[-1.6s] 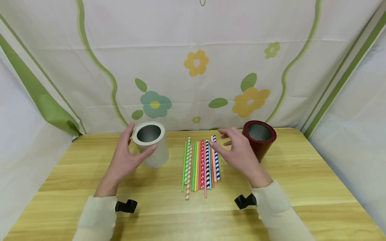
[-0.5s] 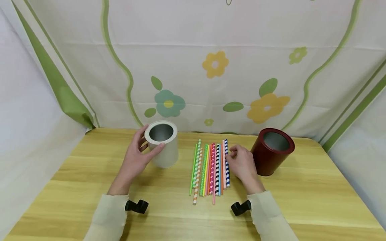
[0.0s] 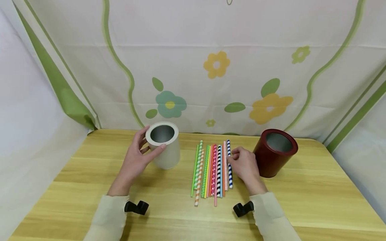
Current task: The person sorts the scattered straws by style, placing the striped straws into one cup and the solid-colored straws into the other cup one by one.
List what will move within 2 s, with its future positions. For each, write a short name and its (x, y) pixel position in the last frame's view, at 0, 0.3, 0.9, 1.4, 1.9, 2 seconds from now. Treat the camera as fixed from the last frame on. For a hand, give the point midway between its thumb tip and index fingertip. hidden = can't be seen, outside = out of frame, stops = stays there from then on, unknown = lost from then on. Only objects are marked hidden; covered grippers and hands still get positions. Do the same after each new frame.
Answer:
blue and white striped straw: (230, 165) (231, 165) (232, 165) (233, 163) (223, 145) (218, 138)
right hand: (231, 155) (231, 157) (230, 158) (231, 153) (224, 138) (219, 133)

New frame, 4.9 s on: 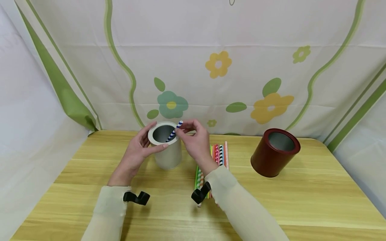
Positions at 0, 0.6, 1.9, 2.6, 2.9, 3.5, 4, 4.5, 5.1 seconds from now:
pale pink patterned straw: (227, 157) (227, 157) (227, 157) (230, 167) (230, 167) (231, 166) (233, 163) (234, 156) (232, 147)
right hand: (178, 127) (186, 131) (230, 153) (227, 157) (227, 157) (228, 155) (229, 151) (229, 144) (231, 138)

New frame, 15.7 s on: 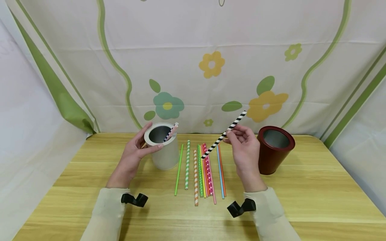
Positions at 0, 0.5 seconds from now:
black and white striped straw: (224, 135) (220, 128)
right hand: (231, 130) (227, 123)

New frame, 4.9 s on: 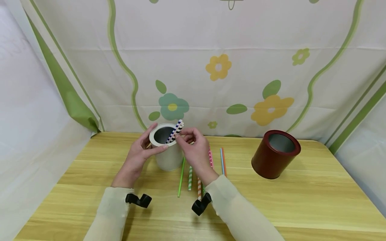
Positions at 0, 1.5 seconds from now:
right hand: (177, 135) (207, 148)

